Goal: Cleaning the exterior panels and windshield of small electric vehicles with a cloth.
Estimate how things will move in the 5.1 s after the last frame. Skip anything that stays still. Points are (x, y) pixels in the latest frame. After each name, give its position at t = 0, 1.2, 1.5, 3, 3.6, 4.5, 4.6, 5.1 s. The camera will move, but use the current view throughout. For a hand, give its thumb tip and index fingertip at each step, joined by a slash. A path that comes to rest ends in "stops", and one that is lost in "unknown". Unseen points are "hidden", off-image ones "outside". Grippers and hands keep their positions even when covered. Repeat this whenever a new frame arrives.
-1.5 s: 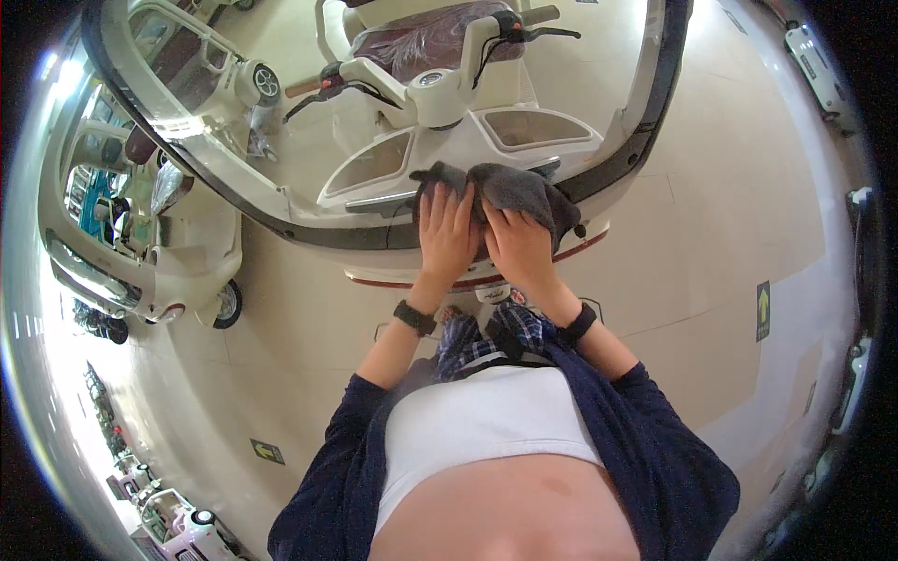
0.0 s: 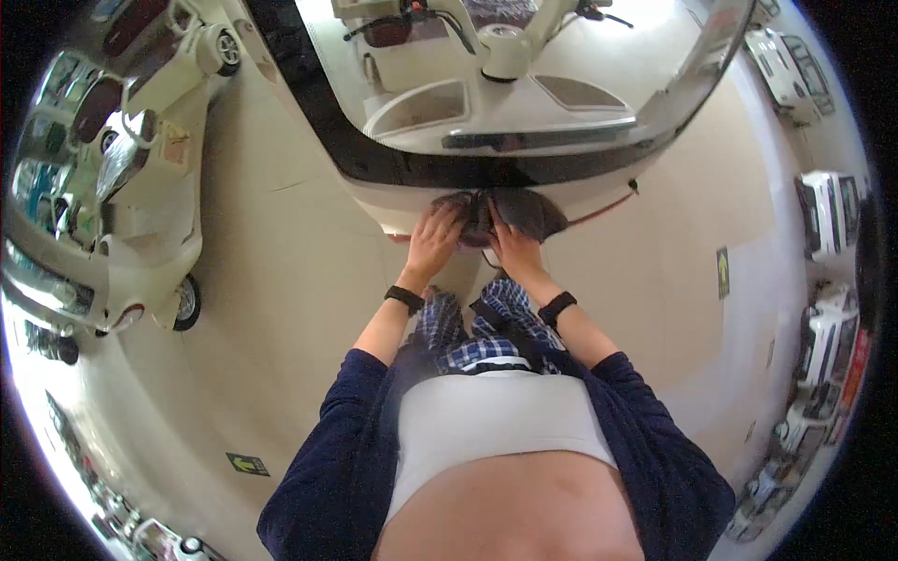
purple and gray cleaning cloth: (498, 213) (463, 347) (448, 352) (207, 378) (173, 343) (175, 292) (175, 294) (161, 311)
left hand: (452, 235)/(458, 219) (455, 365)/(451, 353) (414, 346)/(415, 323) (211, 399)/(212, 405) (172, 359)/(172, 354) (177, 296)/(175, 278) (176, 302)/(177, 283) (158, 325)/(161, 307)
right hand: (492, 243)/(492, 212) (463, 341)/(459, 324) (457, 361)/(459, 352) (193, 355)/(205, 346) (182, 353)/(181, 327) (168, 279)/(172, 266) (167, 284)/(172, 271) (160, 298)/(165, 293)

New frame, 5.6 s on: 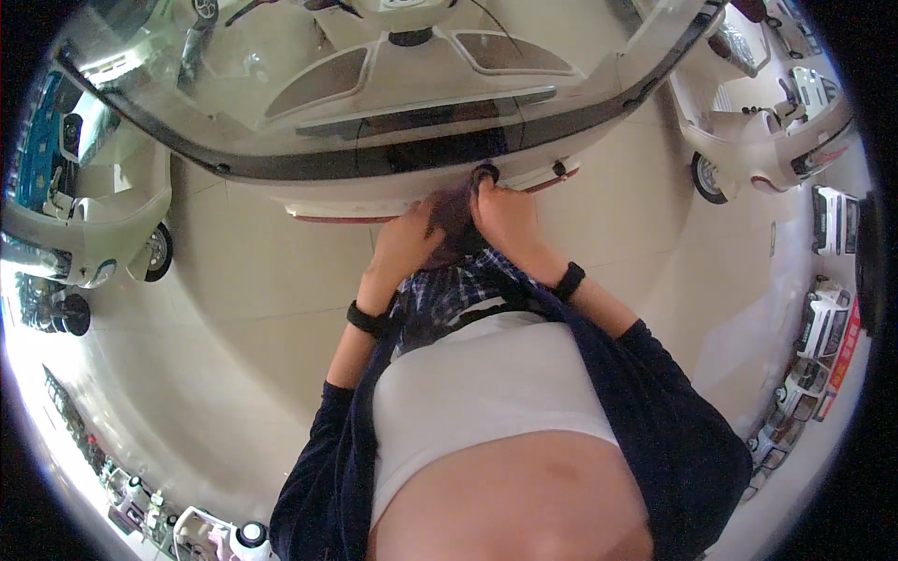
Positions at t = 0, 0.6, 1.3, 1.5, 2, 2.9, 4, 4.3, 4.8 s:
purple and gray cleaning cloth: (457, 217) (431, 208) (403, 211) (355, 208) (318, 198) (286, 190) (339, 161) (360, 144) hidden
left hand: (439, 232)/(436, 200) (410, 229)/(417, 189) (387, 232)/(388, 208) (345, 237)/(343, 216) (307, 230)/(303, 208) (281, 219)/(278, 200) (333, 189)/(302, 162) (371, 149)/(338, 125) unknown
right hand: (478, 197)/(489, 193) (458, 205)/(458, 190) (424, 208)/(423, 187) (381, 203)/(380, 181) (338, 189)/(343, 172) (297, 190)/(296, 164) (395, 188)/(390, 192) (394, 159)/(402, 153) unknown

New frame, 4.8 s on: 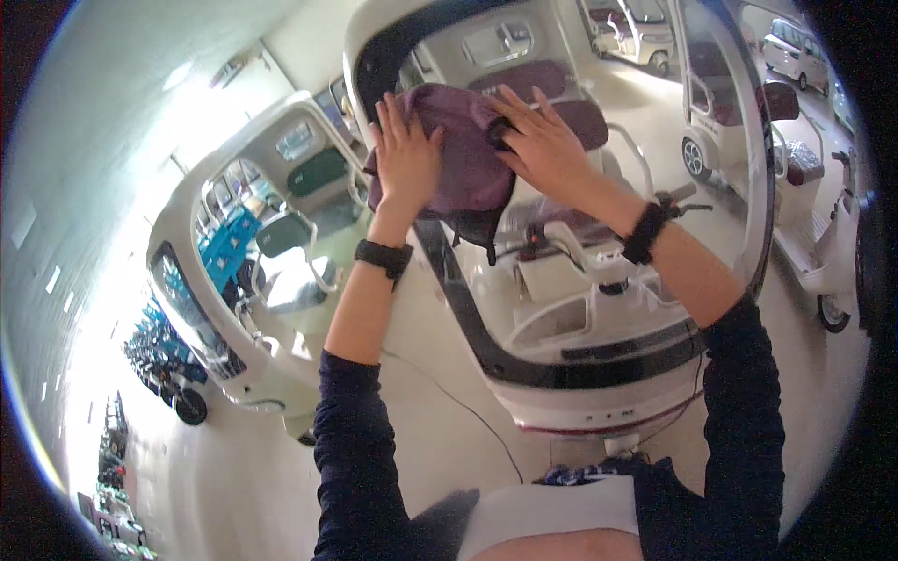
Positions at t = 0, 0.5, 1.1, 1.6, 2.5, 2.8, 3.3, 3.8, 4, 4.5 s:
purple and gray cleaning cloth: (452, 154) (415, 91) (582, 61) (619, 349) (530, 403) (516, 417) (513, 428) (590, 434) (643, 420) (659, 423)
left hand: (441, 136)/(411, 114) (403, 80)/(378, 64) (591, 10)/outside (632, 366)/(647, 342) (512, 413)/(511, 397) (520, 432)/(514, 418) (521, 439)/(505, 432) (581, 452)/(564, 441) (624, 451)/(624, 434) (623, 451)/(633, 431)
right hand: (509, 161)/(517, 146) (449, 160)/(429, 112) (650, 69)/(635, 27) (647, 392)/(649, 361) (564, 437)/(545, 416) (552, 452)/(535, 435) (622, 475)/(618, 457) (666, 462)/(669, 435) (659, 453)/(669, 415) (658, 457)/(666, 417)

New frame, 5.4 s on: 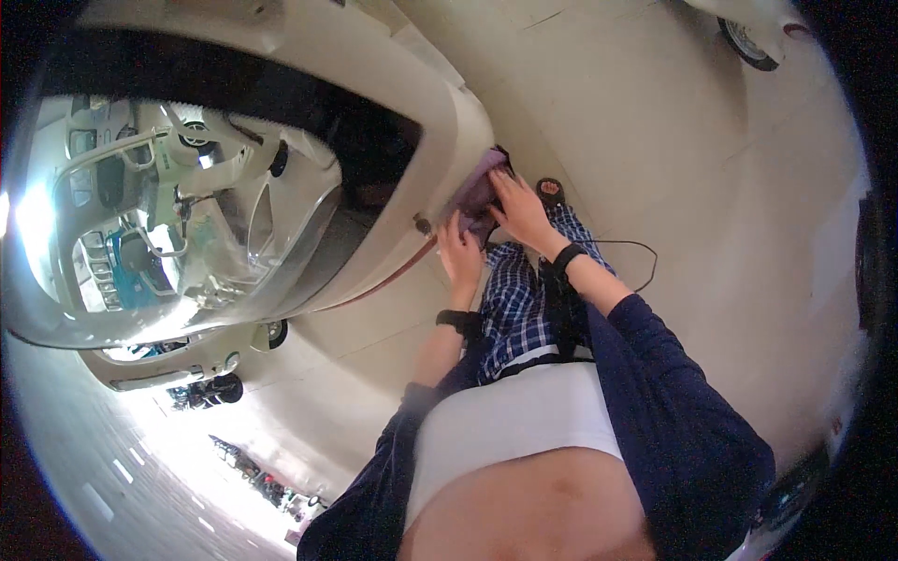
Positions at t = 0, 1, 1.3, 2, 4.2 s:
purple and gray cleaning cloth: (477, 194) (330, 108) (446, 145) (504, 204) (357, 371)
left hand: (467, 234)/(456, 214) (401, 224)/(354, 199) (460, 226)/(447, 194) (520, 273)/(518, 254) unknown
right hand: (490, 216)/(484, 186) (280, 169)/(248, 99) (419, 151)/(428, 104) (497, 208)/(504, 171) (330, 368)/(323, 357)

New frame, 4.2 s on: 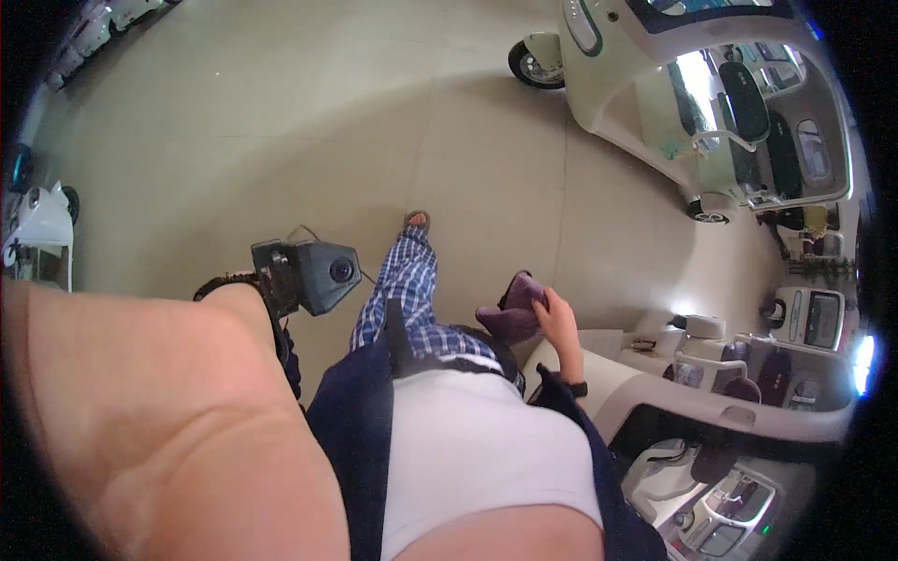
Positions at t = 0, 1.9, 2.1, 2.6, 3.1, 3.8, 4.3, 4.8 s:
purple and gray cleaning cloth: (514, 311) (562, 29) (560, 15) outside (621, 4) (556, 18) (546, 47) (542, 44)
right hand: (541, 302)/(550, 300) (572, 25)/(576, 28) (574, 9)/(581, 16) outside (633, 13)/(640, 7) (576, 13)/(575, 12) (569, 42)/(567, 39) (556, 35)/(560, 35)

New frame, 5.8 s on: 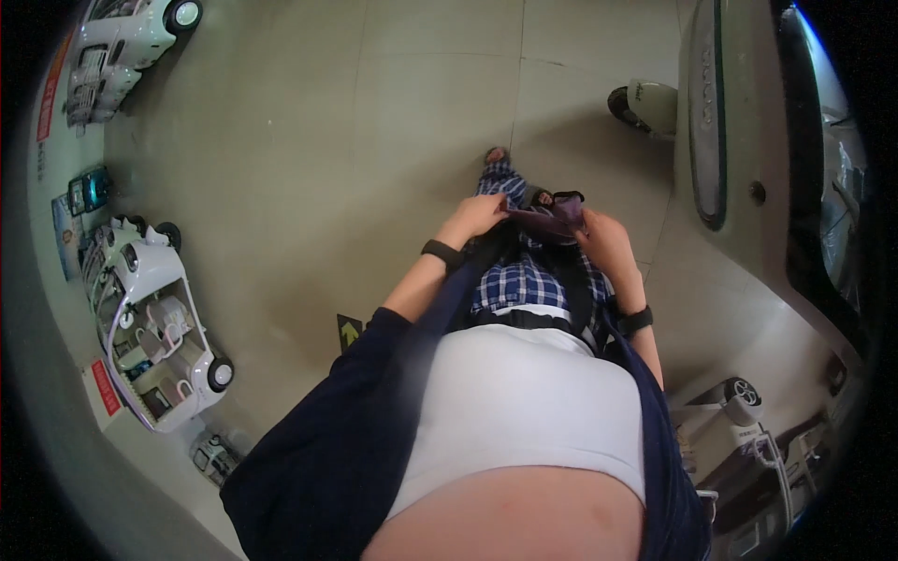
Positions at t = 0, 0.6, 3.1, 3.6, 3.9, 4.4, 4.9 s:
purple and gray cleaning cloth: (547, 219) (484, 205) (222, 260) (223, 202) (215, 209) (172, 218) (157, 240)
left hand: (505, 214)/(500, 206) (436, 237)/(434, 232) unknown
right hand: (580, 233)/(587, 223) (507, 204)/(516, 194) (219, 254)/(218, 248) (212, 195)/(215, 187) (210, 203)/(211, 197) (171, 216)/(171, 210) (143, 238)/(141, 237)

